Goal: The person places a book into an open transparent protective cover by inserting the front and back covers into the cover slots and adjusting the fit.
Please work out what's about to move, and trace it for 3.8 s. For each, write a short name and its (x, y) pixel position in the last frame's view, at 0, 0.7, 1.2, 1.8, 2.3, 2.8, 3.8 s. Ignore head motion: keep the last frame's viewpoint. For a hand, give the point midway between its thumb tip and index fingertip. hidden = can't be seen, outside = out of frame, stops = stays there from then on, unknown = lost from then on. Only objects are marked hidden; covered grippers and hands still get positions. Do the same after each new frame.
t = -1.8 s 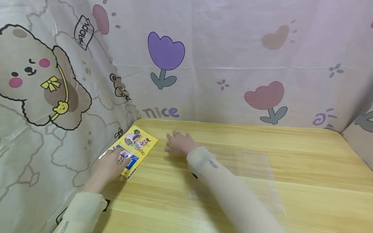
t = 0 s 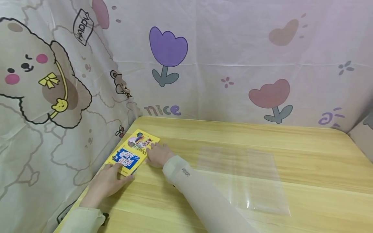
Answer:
yellow paperback book: (133, 152) (136, 153) (140, 153) (142, 154) (145, 154) (148, 156) (153, 159)
left hand: (122, 170) (120, 173) (119, 172) (119, 171) (120, 168) (121, 165) (126, 160)
right hand: (141, 157) (148, 161) (150, 165) (150, 167) (150, 172) (147, 181) (139, 195)

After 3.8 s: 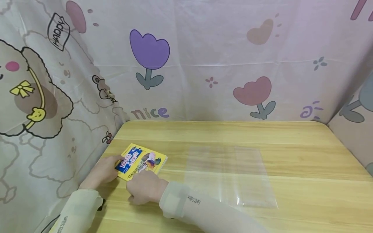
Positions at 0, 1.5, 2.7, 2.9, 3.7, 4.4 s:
yellow paperback book: (139, 164) (138, 166) (136, 160) (135, 159) (133, 156) (134, 154)
left hand: (112, 167) (108, 171) (103, 156) (104, 155) (102, 151) (102, 147)
right hand: (126, 202) (156, 163) (155, 165) (155, 165) (154, 160) (155, 158)

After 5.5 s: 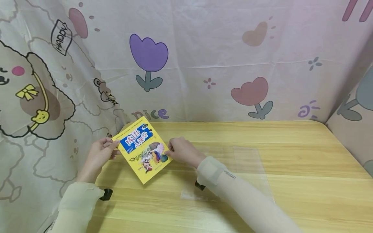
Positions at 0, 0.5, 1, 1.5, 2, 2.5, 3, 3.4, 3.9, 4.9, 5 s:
yellow paperback book: (142, 150) (149, 148) (156, 148) (164, 147) (176, 146) (186, 146) (197, 148) (204, 149) (217, 149) (249, 163) (250, 165)
left hand: (112, 141) (119, 139) (126, 137) (135, 134) (146, 132) (158, 131) (170, 131) (178, 131) (191, 130) (223, 140) (223, 142)
right hand: (163, 155) (169, 154) (176, 155) (185, 156) (195, 157) (206, 158) (216, 161) (224, 164) (236, 167) (269, 185) (270, 187)

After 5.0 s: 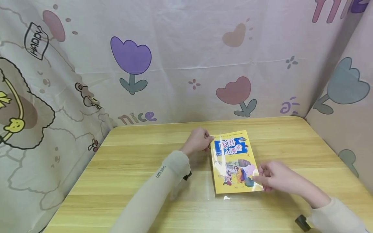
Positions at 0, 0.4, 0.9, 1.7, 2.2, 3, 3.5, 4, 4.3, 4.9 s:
yellow paperback book: (235, 162) (235, 167) stops
left hand: (209, 141) (210, 148) (209, 151) (209, 151) (209, 151) (207, 149) (191, 162) (189, 171) stops
right hand: (254, 183) (255, 187) (253, 189) (255, 190) (254, 181) (248, 171) (248, 171) (248, 171) (248, 171) (247, 168)

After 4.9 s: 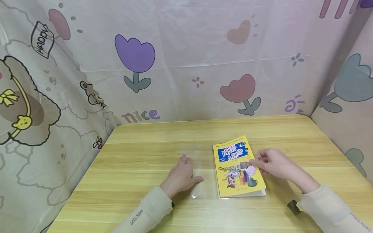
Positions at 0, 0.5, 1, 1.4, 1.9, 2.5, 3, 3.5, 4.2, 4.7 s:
yellow paperback book: (238, 167) (238, 166) (236, 167) (235, 169) (234, 170) (231, 169) (230, 169) (230, 169) (229, 169) (226, 168)
transparent plastic book cover: (209, 172) (208, 172) (208, 172) (208, 172) (207, 172) (202, 172) (200, 172) (197, 169) (195, 168) (192, 166)
left hand: (193, 169) (198, 168) (197, 164) (196, 164) (195, 163) (192, 162) (191, 164) (192, 167) (193, 169) (192, 170)
right hand: (251, 166) (247, 159) (236, 150) (226, 150) (213, 155) (208, 162) (205, 166) (202, 167) (200, 165) (198, 163)

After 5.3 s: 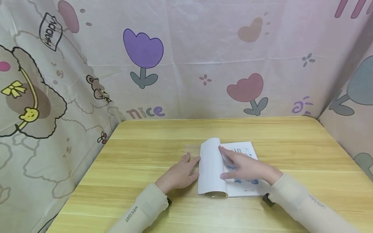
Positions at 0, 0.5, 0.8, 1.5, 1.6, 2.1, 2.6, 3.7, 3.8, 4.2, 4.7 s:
yellow paperback book: (228, 168) (226, 169) (225, 169) (220, 169) (220, 169) (221, 170) (220, 170) (221, 170) (221, 170) (221, 168) (221, 167)
transparent plastic book cover: (196, 165) (202, 170) (203, 170) (205, 171) (205, 171) (206, 171) (207, 172) (214, 172) stops
right hand: (217, 161) (216, 165) (214, 165) (207, 169) (207, 169) (206, 172) (213, 169) (244, 154) (244, 153) (243, 151) (241, 151)

